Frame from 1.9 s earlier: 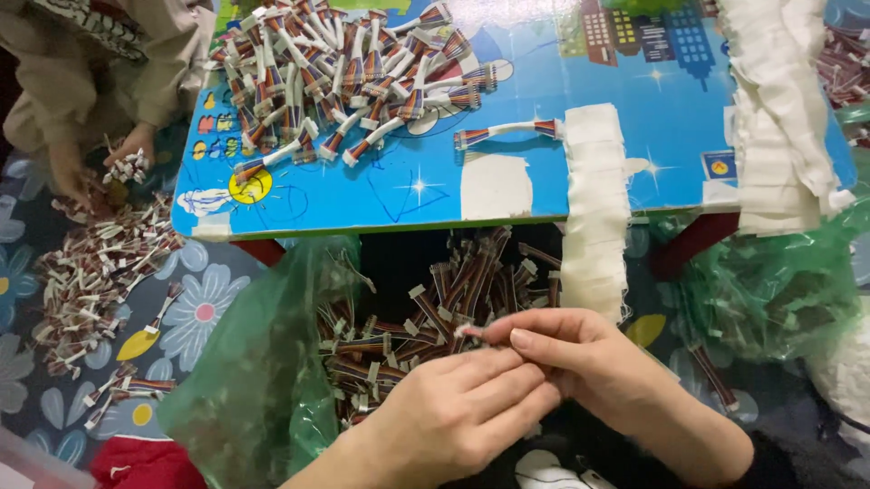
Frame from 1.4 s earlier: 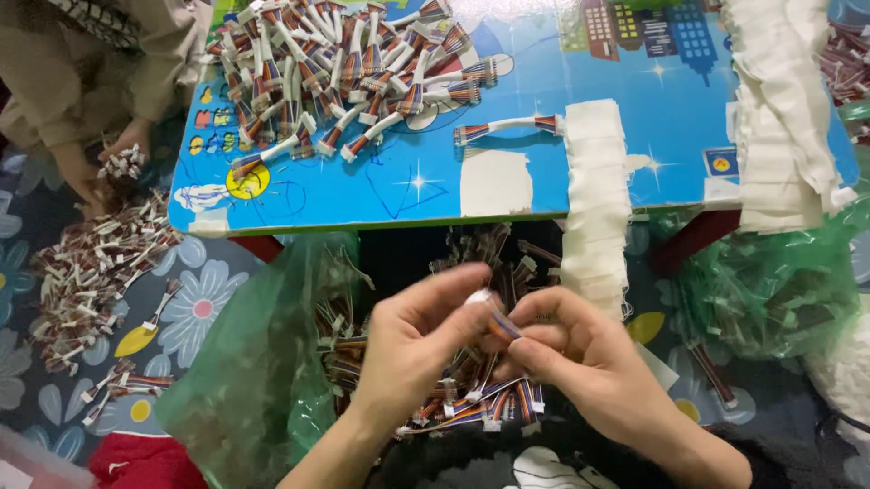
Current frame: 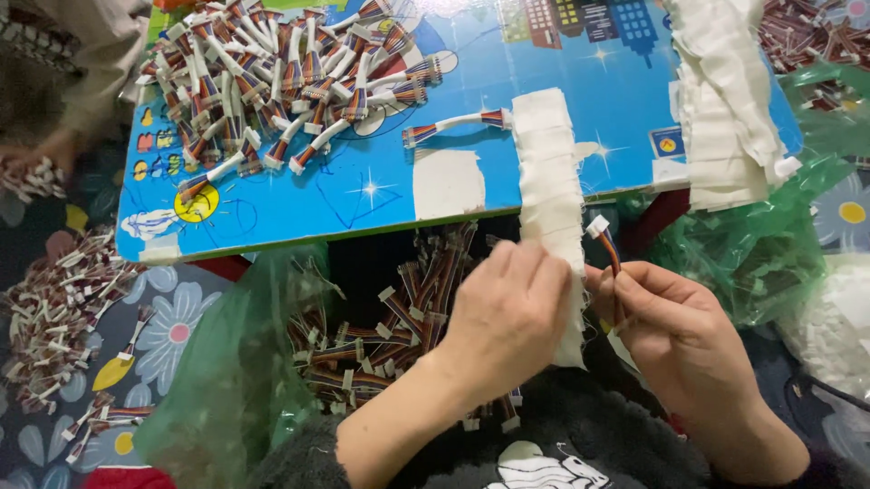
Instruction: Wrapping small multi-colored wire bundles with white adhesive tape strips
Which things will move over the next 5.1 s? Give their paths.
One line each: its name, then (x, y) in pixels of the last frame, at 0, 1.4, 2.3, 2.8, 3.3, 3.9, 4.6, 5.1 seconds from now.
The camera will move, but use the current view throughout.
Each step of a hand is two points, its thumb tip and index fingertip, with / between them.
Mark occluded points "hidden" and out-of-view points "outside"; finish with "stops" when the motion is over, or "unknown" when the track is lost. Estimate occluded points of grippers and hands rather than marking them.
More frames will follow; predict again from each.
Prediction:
multi-colored wire bundle with white connectors: (610, 258) (618, 256) (582, 302) (567, 318) (604, 267) (586, 270) (530, 276) (513, 288)
white tape piece: hidden hidden (553, 375) (541, 348) (583, 323) (537, 295) (512, 310) (507, 311)
small white tape square: hidden hidden hidden (514, 330) (428, 249) (410, 213) stops
left hand: (567, 284)/(561, 277) (554, 281)/(550, 267) (500, 373)/(478, 287) (505, 336)/(502, 284) (404, 238)/(406, 240) (505, 298)/(491, 267) (520, 301)/(507, 309) (517, 297)/(503, 312)
right hand: (632, 283)/(605, 277) (629, 284)/(603, 271) (589, 326)/(576, 339) (559, 349)/(541, 328) (598, 299)/(586, 287) (582, 302)/(552, 273) (545, 309)/(524, 286) (533, 317)/(512, 288)

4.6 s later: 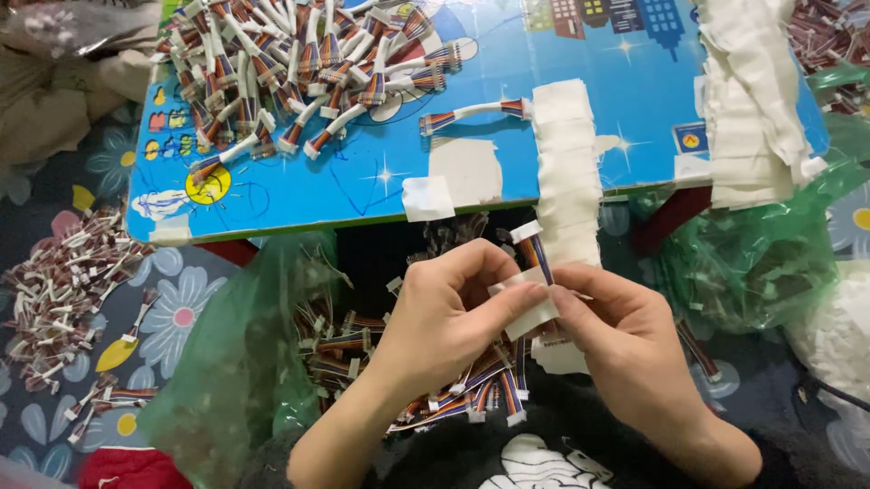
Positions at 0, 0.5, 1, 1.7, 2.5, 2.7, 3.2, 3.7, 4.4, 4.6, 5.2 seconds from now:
multi-colored wire bundle with white connectors: (542, 269) (527, 280) (521, 292) (528, 335) (519, 341) (520, 341) (449, 192) hidden hidden hidden hidden
white tape piece: (525, 303) (520, 303) (523, 296) (528, 333) (487, 259) (476, 240) (449, 192) hidden hidden hidden hidden
wire bundle with white taped middle: (474, 110) (474, 110) (474, 110) (474, 110) (474, 110) (474, 110) (474, 110) (486, 102) (445, 117) stops
left hand: (536, 294)/(521, 301) (533, 289)/(517, 304) (498, 268)/(495, 285) (522, 382)/(511, 351) (511, 353)/(508, 333) (517, 337)/(506, 333) (451, 138)/(447, 171) (463, 116)/(445, 113) (439, 274)/(420, 266) (433, 274)/(419, 267) (457, 285)/(461, 275)
right hand: (557, 303)/(536, 279) (546, 311)/(524, 280) (550, 326)/(548, 314) (548, 337)/(534, 331) (534, 350)/(529, 335) (528, 353)/(518, 328) (549, 296)/(522, 234) (577, 264)/(549, 230) (535, 279)/(516, 261) (515, 281)/(498, 267) (474, 306)/(448, 266)

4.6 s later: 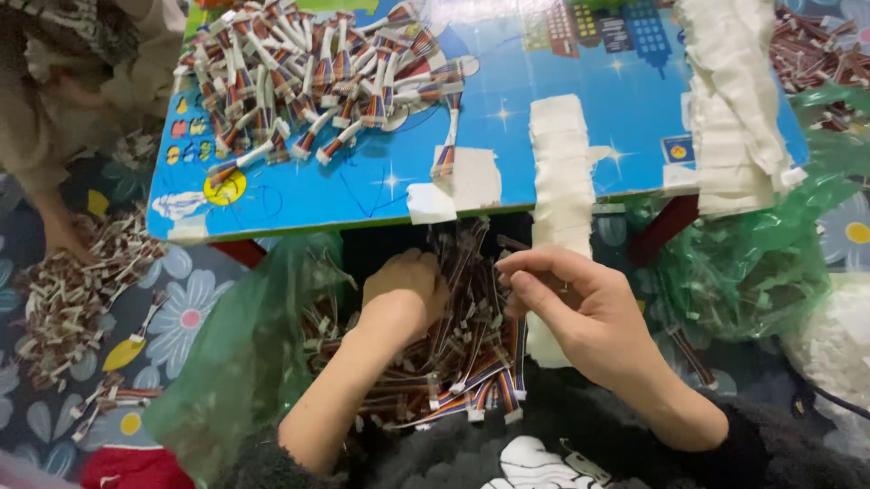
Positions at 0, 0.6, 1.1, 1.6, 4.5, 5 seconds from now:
multi-colored wire bundle with white connectors: hidden hidden (499, 260) (538, 291) hidden hidden
left hand: (438, 284)/(425, 277) (462, 290)/(466, 281) (501, 248)/(490, 244) (534, 293)/(530, 288) (161, 361)/(162, 334) unknown
right hand: (517, 288)/(501, 274) (478, 312)/(453, 273) (522, 277)/(495, 297) (547, 295)/(531, 306) unknown

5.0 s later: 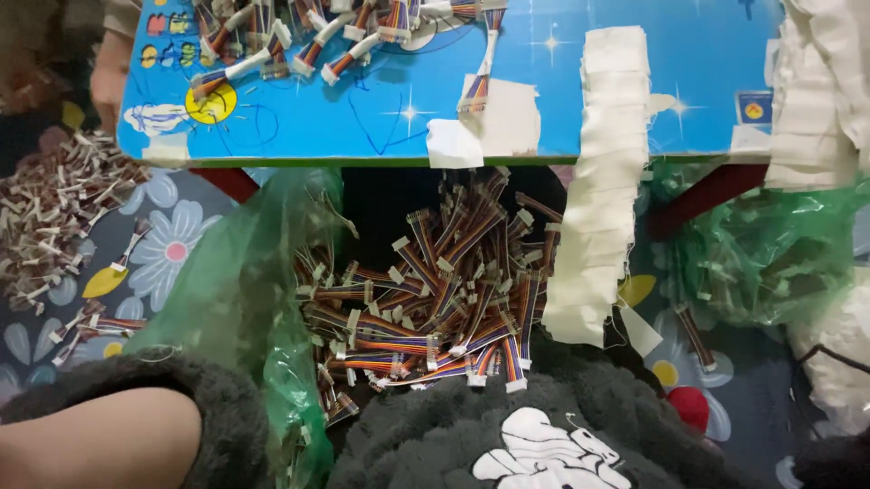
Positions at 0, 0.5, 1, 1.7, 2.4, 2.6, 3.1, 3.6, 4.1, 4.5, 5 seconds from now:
multi-colored wire bundle with white connectors: hidden hidden (561, 267) (633, 237) (647, 190) (631, 189) (626, 193) (618, 198) (643, 190) (658, 175) (636, 181)
white tape piece: hidden hidden hidden hidden hidden hidden hidden hidden (623, 1) (592, 140) (583, 153)

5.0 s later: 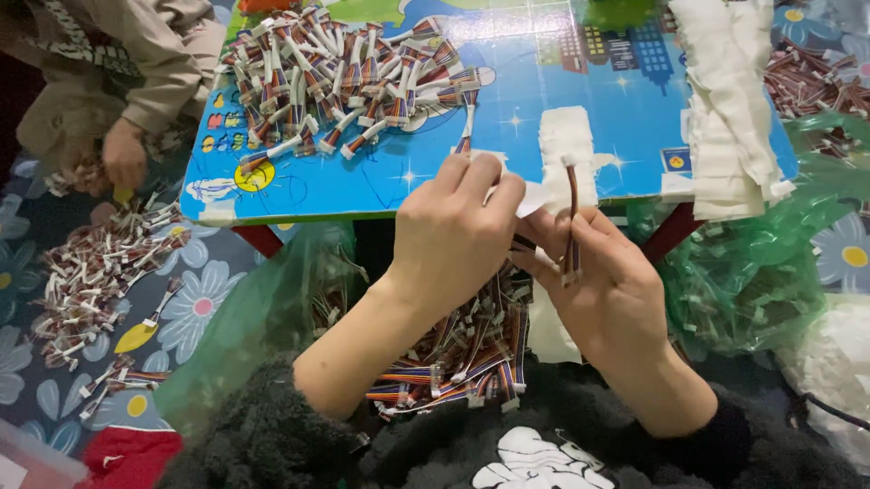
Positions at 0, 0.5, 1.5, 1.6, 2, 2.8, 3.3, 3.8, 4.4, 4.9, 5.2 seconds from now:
multi-colored wire bundle with white connectors: (572, 217) (573, 218) (503, 248) (503, 248) (509, 250) (501, 287) (499, 287) (491, 289) (480, 237) (403, 172) (403, 172)
white tape piece: (531, 198) (507, 229) (495, 265) (495, 265) (505, 259) (504, 282) (499, 287) (490, 263) (481, 237) (402, 172) (402, 172)
left hand: (500, 197)/(502, 187) (507, 243)/(494, 200) (510, 257)/(491, 271) (511, 257)/(491, 272) (483, 243)/(473, 286) (497, 319)/(492, 300) (486, 293)/(485, 286) (490, 291)/(474, 291) (477, 212)/(476, 221) (440, 272)/(406, 264) (473, 302)/(477, 292)
right hand: (585, 222)/(568, 240) (588, 221)/(562, 220) (533, 276)/(506, 251) (528, 277)/(511, 252) (532, 273)/(527, 262) (525, 297)/(515, 285) (515, 308)/(507, 286) (515, 288)/(499, 274) (501, 287)/(491, 254) (541, 268)/(528, 241) (516, 275)/(483, 300)

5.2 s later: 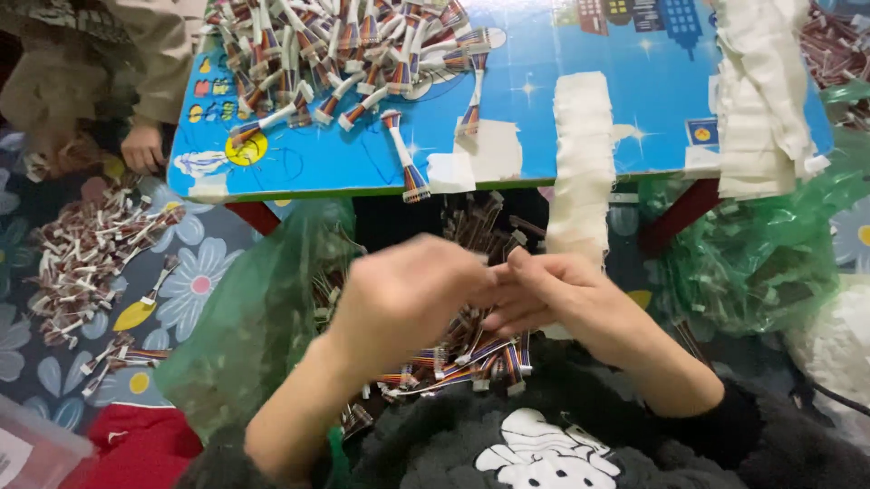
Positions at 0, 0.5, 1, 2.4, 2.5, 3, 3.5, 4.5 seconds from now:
multi-colored wire bundle with white connectors: (483, 264) (487, 290) (505, 289) (641, 209) (644, 206) (658, 207) (653, 204) (650, 207)
left hand: (475, 287)/(480, 277) (485, 267)/(485, 235) (512, 305)/(520, 299) (544, 140)/(542, 143) (553, 137)/(547, 139) (549, 55)/(555, 51) (578, 144)/(576, 102) (584, 95)/(582, 94)
right hand: (520, 258)/(486, 284) (503, 293)/(480, 310) (529, 313)/(504, 320) (656, 223)/(633, 230) (658, 222)/(635, 226) (673, 223)/(648, 227) (667, 217)/(645, 225) (664, 222)/(640, 225)

